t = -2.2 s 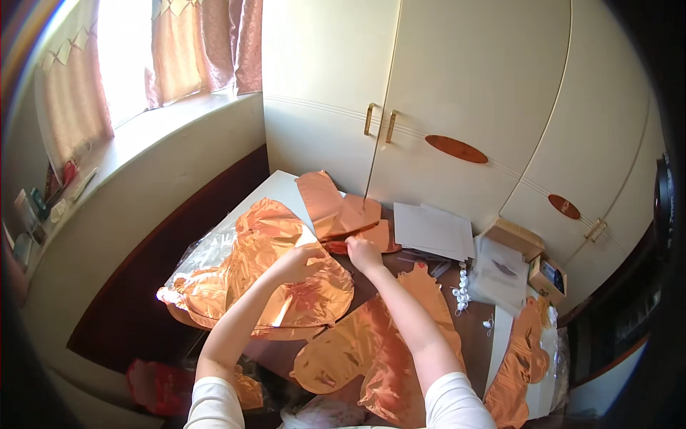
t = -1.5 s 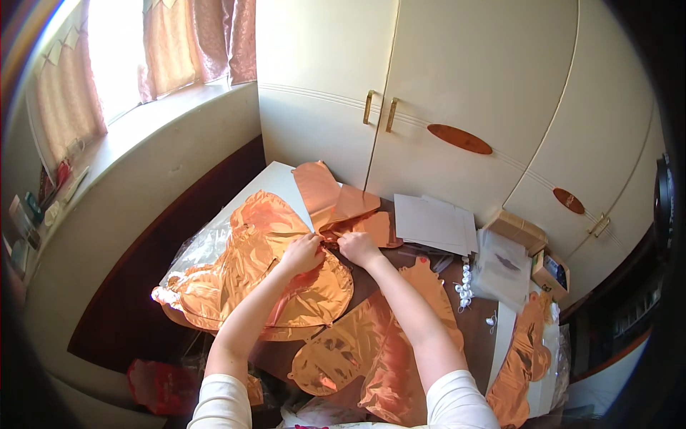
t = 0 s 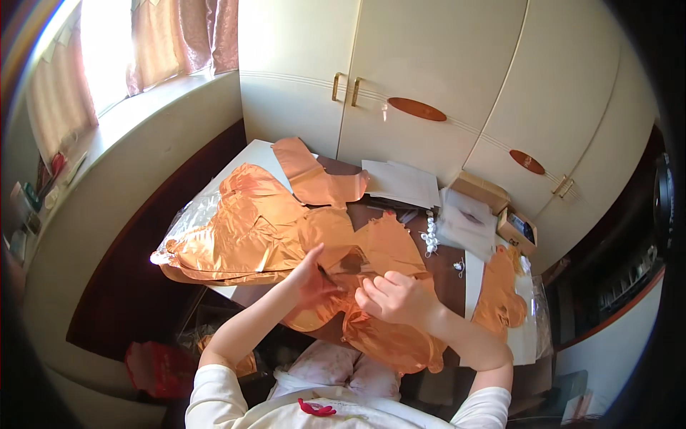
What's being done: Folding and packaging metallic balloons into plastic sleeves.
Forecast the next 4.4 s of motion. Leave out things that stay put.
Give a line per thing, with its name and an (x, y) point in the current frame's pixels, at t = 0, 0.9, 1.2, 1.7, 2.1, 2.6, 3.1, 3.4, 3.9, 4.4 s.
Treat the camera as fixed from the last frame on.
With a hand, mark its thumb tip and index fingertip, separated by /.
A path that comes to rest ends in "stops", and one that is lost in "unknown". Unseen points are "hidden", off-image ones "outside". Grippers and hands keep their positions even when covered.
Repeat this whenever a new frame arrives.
smaller lobed copper foil balloon: (362, 300) (398, 301) stops
left hand: (323, 242)/(345, 257) (362, 251)/(364, 233) (360, 254)/(359, 227) (342, 306)/(349, 268) (345, 308)/(355, 274) (345, 306)/(353, 271) (367, 301)/(373, 269) (364, 301)/(371, 270) (363, 301)/(369, 267) (365, 300)/(372, 264)
right hand: (370, 296)/(363, 291) (371, 355)/(368, 347) (392, 323)/(391, 308) (403, 309)/(407, 285) (393, 318)/(396, 293) (399, 305)/(402, 284) (416, 284)/(416, 270) (418, 282)/(416, 269) (420, 281)/(418, 268) (420, 279)/(422, 265)

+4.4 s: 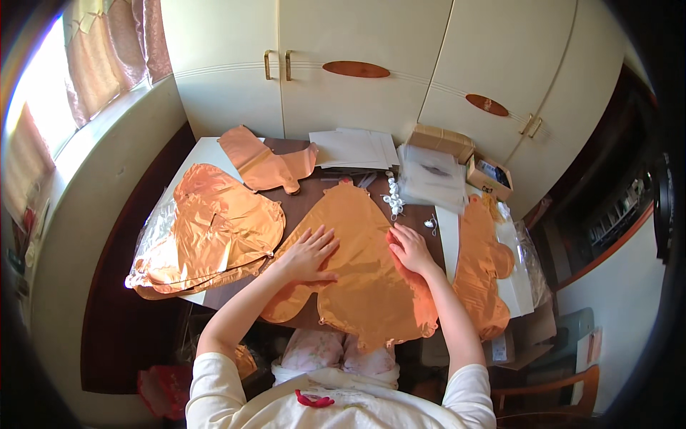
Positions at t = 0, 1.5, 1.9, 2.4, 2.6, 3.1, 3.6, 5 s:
left hand: (337, 277)/(337, 238) (319, 291)/(321, 249) (332, 276)/(328, 237) (332, 276)/(330, 236) (333, 276)/(331, 236) (336, 276)/(338, 240) (336, 275)/(338, 240) (370, 277)/(373, 253)
right hand: (392, 244)/(391, 229) (384, 250)/(387, 238) (386, 250)/(397, 234) (386, 250)/(395, 234) (385, 250)/(394, 229) (389, 262)/(384, 246) (382, 259)/(379, 243) (374, 273)/(368, 223)

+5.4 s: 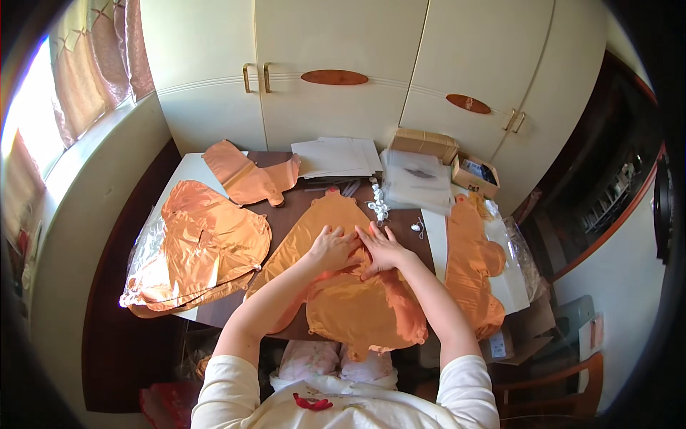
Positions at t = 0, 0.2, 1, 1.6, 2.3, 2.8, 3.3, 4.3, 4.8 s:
left hand: (359, 264)/(357, 244) (354, 276)/(360, 254) (347, 296)/(359, 265) (344, 297)/(357, 264) (340, 292)/(360, 265) (350, 300)/(360, 264) (350, 292)/(359, 264) (348, 289)/(358, 264) (347, 303)/(360, 263)
right hand: (363, 282)/(358, 226) (362, 282)/(358, 226) (410, 342)/(420, 333) (395, 346)/(396, 336) (350, 341)/(345, 321) (345, 344)/(344, 322) (363, 342)/(379, 319) (370, 339)/(377, 331) (361, 342)/(384, 322)

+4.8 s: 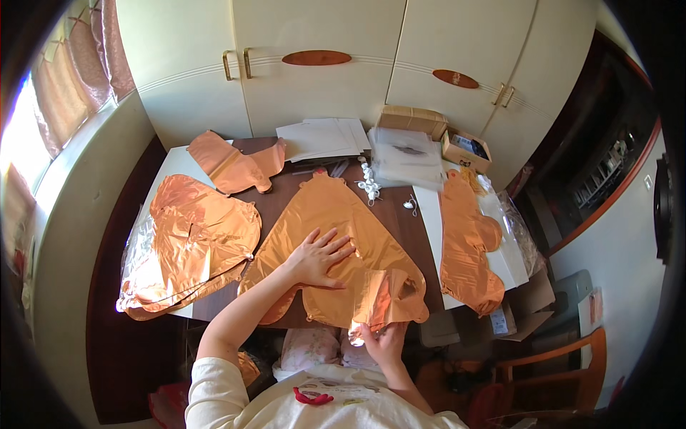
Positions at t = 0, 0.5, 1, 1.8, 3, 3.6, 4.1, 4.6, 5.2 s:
left hand: (343, 286)/(353, 245) (333, 270)/(353, 246) (343, 290)/(353, 245) (339, 278)/(355, 246) (342, 292)/(354, 246) stops
right hand: (361, 326)/(381, 304) (354, 323)/(352, 298) (358, 322)/(371, 296) (350, 321)/(338, 302) (364, 310)/(364, 282) (374, 323)/(363, 311) (368, 330)/(366, 319) (360, 310)/(361, 272) (370, 299)/(370, 270)

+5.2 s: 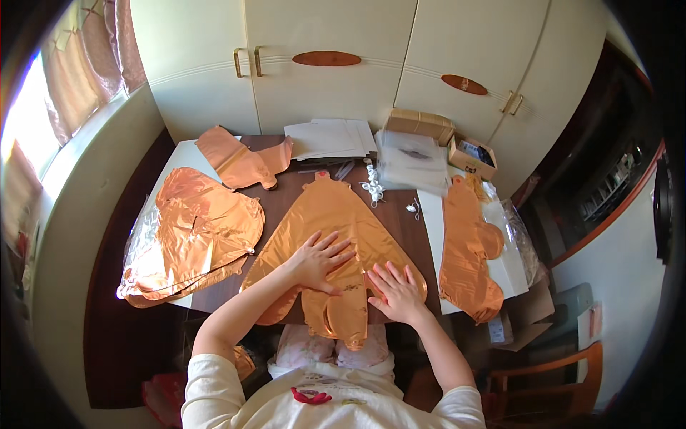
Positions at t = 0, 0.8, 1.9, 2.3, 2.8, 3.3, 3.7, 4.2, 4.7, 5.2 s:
large V-shaped copper foil balloon: (330, 231) (335, 234) (321, 251) stops
left hand: (339, 293)/(354, 250) (338, 294)/(351, 250) (341, 257)/(343, 231) (339, 258)/(342, 225) (341, 253)/(343, 222) (366, 271)/(364, 239) (367, 255)/(360, 223) (357, 248)/(355, 198) unknown
right hand: (368, 300)/(370, 272) (415, 277)/(427, 276) (381, 279)/(365, 271) (382, 286)/(366, 279) (382, 290)/(369, 284) (380, 289)/(369, 284) (381, 290)/(369, 285) (384, 283)/(371, 276) (386, 285)/(368, 282) (389, 291)/(370, 288)

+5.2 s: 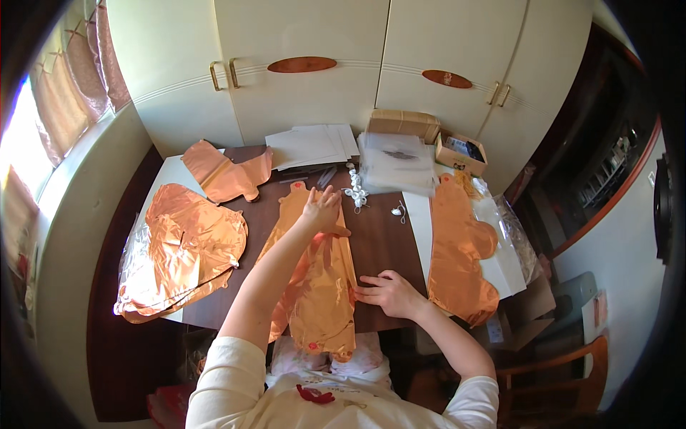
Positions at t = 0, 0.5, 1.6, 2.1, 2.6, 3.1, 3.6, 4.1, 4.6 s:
large V-shaped copper foil balloon: (308, 258) (308, 256) (314, 261) (321, 262) (312, 266) (313, 267) (306, 267) (321, 273) (323, 273)
left hand: (348, 239)/(338, 196) (345, 214)/(332, 183) (293, 267)/(296, 249) (301, 269)/(307, 251) (292, 277)/(296, 259) (295, 274)/(294, 257) (245, 343)/(246, 346) (333, 337)/(335, 327) (331, 320)/(333, 305)
right hand: (378, 298)/(358, 295) (379, 293)/(368, 296) (340, 251)/(352, 224) (340, 243)/(358, 215) (326, 253)/(344, 219) (324, 256)/(339, 222) (324, 260)/(339, 223) (326, 259)/(329, 225) (333, 261)/(319, 265)

